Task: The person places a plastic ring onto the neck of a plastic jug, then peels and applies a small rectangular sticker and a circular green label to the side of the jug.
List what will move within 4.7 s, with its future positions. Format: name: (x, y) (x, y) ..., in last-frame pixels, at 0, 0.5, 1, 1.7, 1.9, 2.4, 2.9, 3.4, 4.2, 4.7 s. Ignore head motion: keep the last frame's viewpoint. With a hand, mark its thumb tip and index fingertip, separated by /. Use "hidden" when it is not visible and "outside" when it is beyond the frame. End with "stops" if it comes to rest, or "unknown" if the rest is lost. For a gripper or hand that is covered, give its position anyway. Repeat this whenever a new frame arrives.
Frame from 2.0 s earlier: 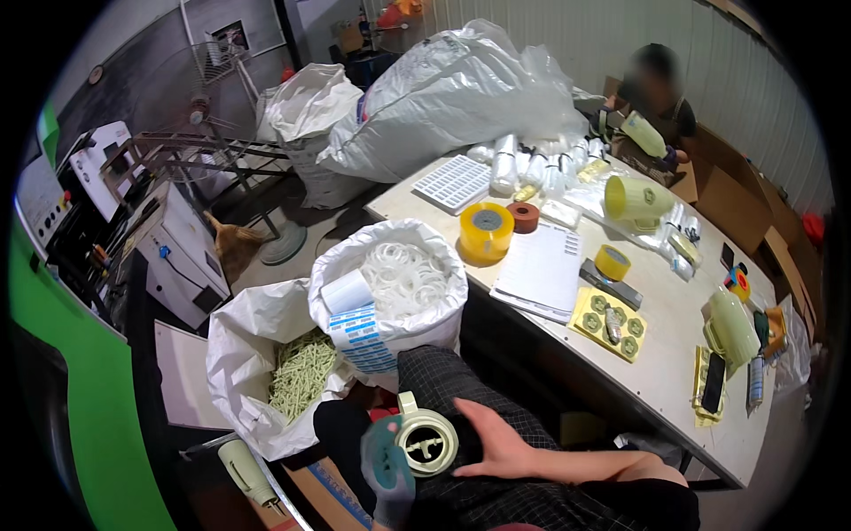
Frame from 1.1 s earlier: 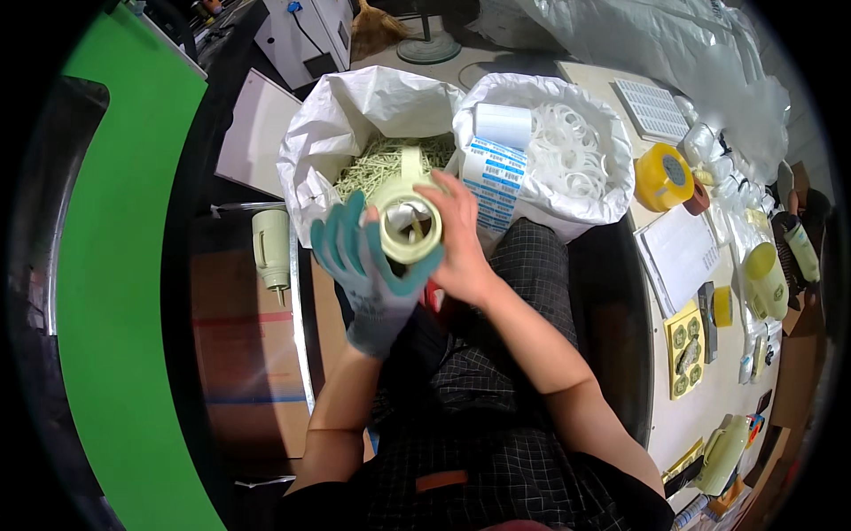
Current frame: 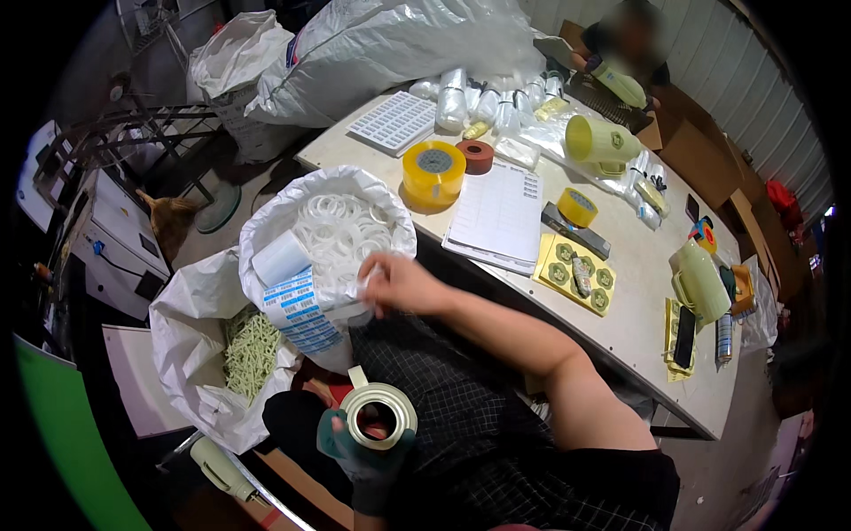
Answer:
pale green plastic jug: (378, 414) (361, 409) (353, 408) (363, 410) (392, 408) (391, 432) (397, 431) (372, 407) (378, 423) (389, 425)
white plastic ring: (368, 281) (359, 402) (347, 403) (359, 401) hidden hidden hidden hidden hidden hidden
left hand: (411, 429)/(344, 415) (393, 436)/(371, 427) (367, 433)/(346, 415) (351, 418)/(341, 410) (383, 414)/(358, 393) (291, 329)/(269, 318) (293, 338)/(285, 333) (307, 434)/(308, 432) (330, 456)/(300, 441) (404, 439)/(380, 414)
right hand: (363, 293)/(361, 283) (387, 442)/(379, 426) (383, 446)/(374, 425) (394, 453)/(385, 426) (426, 435)/(425, 401) (474, 440)/(432, 393) (475, 450)/(435, 392) (445, 445)/(415, 396) (444, 424)/(403, 366) (391, 359)/(385, 332)

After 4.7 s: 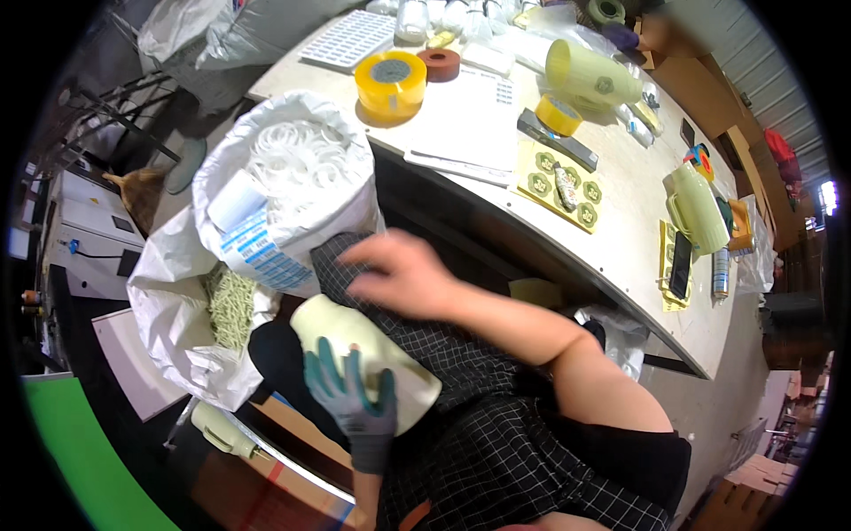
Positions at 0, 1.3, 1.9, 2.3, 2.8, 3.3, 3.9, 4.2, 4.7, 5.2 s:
pale green plastic jug: (364, 361) (349, 336) (349, 336) (352, 355) (361, 353) (362, 352) (351, 369) (355, 368) (351, 342) (351, 342)
small rectangular text sticker: hidden hidden (440, 154) (350, 336) (356, 346) (362, 338) (317, 368) hidden hidden hidden
small tape-wrapped knife: (565, 187) (517, 113) (451, 175) (366, 336) (352, 346) (359, 339) (365, 358) (456, 282) (573, 180) (570, 178)
left hand: (383, 374)/(354, 350) (512, 200)/(502, 161) (509, 309)/(491, 286) (381, 373)/(364, 369) (405, 377)/(387, 373) (396, 369)/(370, 357) (289, 311)/(282, 298) (284, 314)/(288, 307) (492, 211)/(488, 187) (535, 193)/(532, 169)
right hand: (359, 288)/(349, 259) (519, 120)/(516, 111) (466, 189)/(445, 165) (394, 343)/(357, 328) (395, 348)/(355, 340) (404, 328)/(366, 317) (382, 367)/(355, 345) (452, 285)/(442, 270) (561, 176)/(569, 180) (550, 180)/(566, 181)

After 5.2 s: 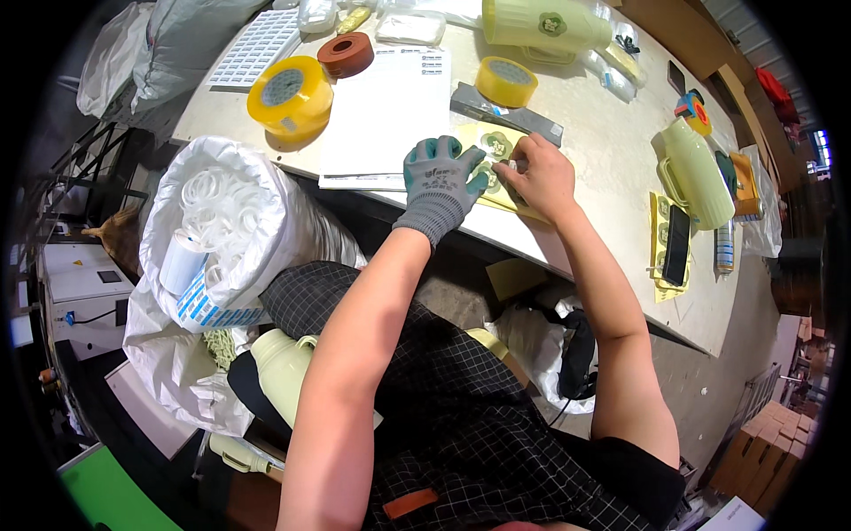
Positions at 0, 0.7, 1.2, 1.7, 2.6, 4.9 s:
pale green plastic jug: (295, 381) (295, 381) (311, 403) (319, 394) (387, 22) outside
round green label: (519, 179) (380, 315) (307, 398) (323, 390) outside hidden
small tape-wrapped knife: (516, 166) (378, 297) (281, 391) (273, 375) (432, 25) (502, 148)
left hand: (481, 184)/(475, 154) (439, 398)/(418, 350) (368, 422)/(314, 423) (365, 426)/(328, 412) (364, 414)/(330, 405) (354, 392)/(343, 385)
right hand: (498, 165)/(519, 162) (378, 297)/(397, 275) (297, 389)/(306, 363) (296, 371)/(297, 337) (430, 39)/(426, 1) unknown

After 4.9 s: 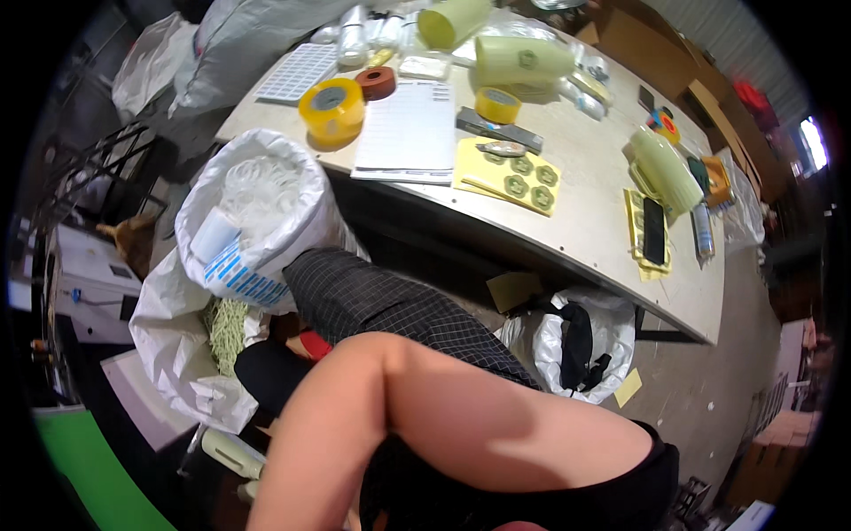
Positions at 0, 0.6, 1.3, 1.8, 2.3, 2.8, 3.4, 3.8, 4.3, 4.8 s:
pale green plastic jug: (233, 453) (233, 453) (209, 442) (346, 364) (313, 373) (310, 372) (243, 376) (320, 370) (315, 360) (305, 353)
white plastic ring: hidden hidden hidden hidden hidden hidden hidden hidden (285, 199) (286, 336)
pale green plastic sprue: hidden hidden hidden (363, 370) (344, 389) (350, 380) hidden hidden hidden hidden
left hand: (363, 370)/(353, 362) (255, 430)/(245, 443) (238, 456)/(229, 467) (331, 357)/(321, 343) (351, 382)/(324, 368) (352, 382)/(326, 374) (269, 369)/(206, 387) (369, 367)/(307, 350) (361, 362)/(293, 347) (340, 359)/(298, 347)

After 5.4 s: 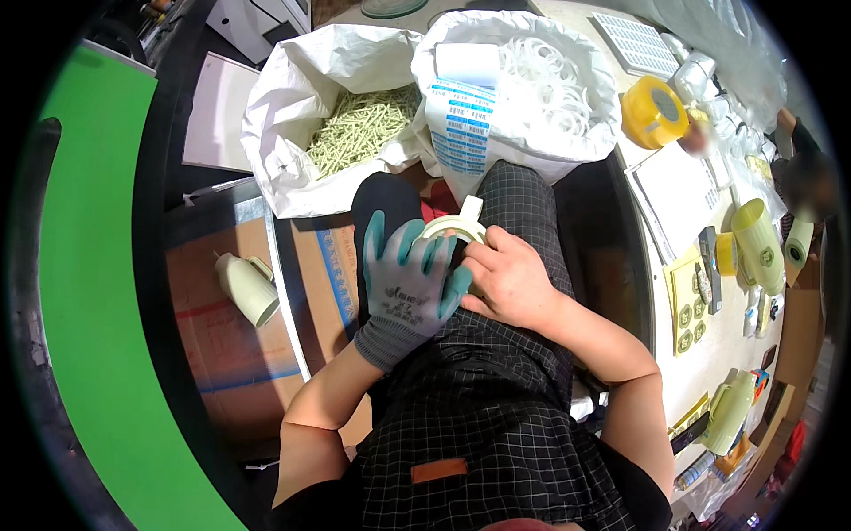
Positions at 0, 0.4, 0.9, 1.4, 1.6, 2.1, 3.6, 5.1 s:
pale green plastic jug: (452, 246) (456, 255) (462, 263) (465, 274) (469, 273) (488, 281) (462, 267) (454, 241)
white plastic ring: (452, 236) (460, 248) (464, 262) (461, 274) (470, 274) hidden hidden hidden
left hand: (464, 270)/(446, 240) (441, 251)/(435, 241) (450, 251)/(442, 242) (438, 250)/(441, 239) (448, 254)/(450, 242) (502, 319)/(504, 288) (386, 251)/(384, 246) (604, 250)/(620, 212)
right hand: (465, 302)/(472, 274) (457, 305)/(481, 281) (470, 291)/(480, 265) (485, 256)/(480, 245) (484, 246)/(491, 250) (538, 339)/(547, 283) (489, 347)/(510, 281) (694, 289)/(700, 274)

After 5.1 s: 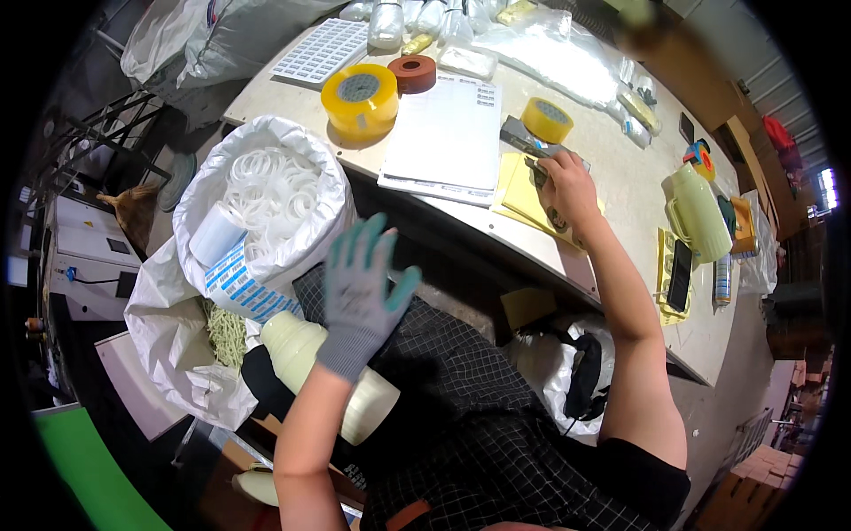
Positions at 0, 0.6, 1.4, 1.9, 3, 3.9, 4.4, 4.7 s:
pale green plastic jug: (328, 376) (328, 376) (328, 376) (328, 376) (326, 375) (337, 400) (344, 365) (344, 365)
small blue and white sticker: hidden hidden hidden hidden hidden (405, 427) (378, 403) hidden
small rectangular text sticker: hidden hidden (482, 78) (338, 307) (328, 361) hidden hidden hidden
small tape-wrapped knife: (543, 175) (500, 111) (488, 93) (330, 325) (301, 377) (370, 368) (593, 215) (591, 213)
left hand: (412, 272)/(391, 231) (491, 219)/(481, 178) (491, 216)/(479, 177) (399, 382)/(378, 366) (360, 400)/(337, 385) (264, 366)/(267, 346) (468, 255)/(460, 227) (543, 224)/(541, 200)
right hand: (551, 179)/(543, 162) (502, 123)/(508, 115) (496, 96)/(492, 82) (373, 320)/(344, 305) (360, 363)/(328, 358) (377, 365)/(363, 352) (583, 209)/(590, 214) (573, 210)/(583, 212)

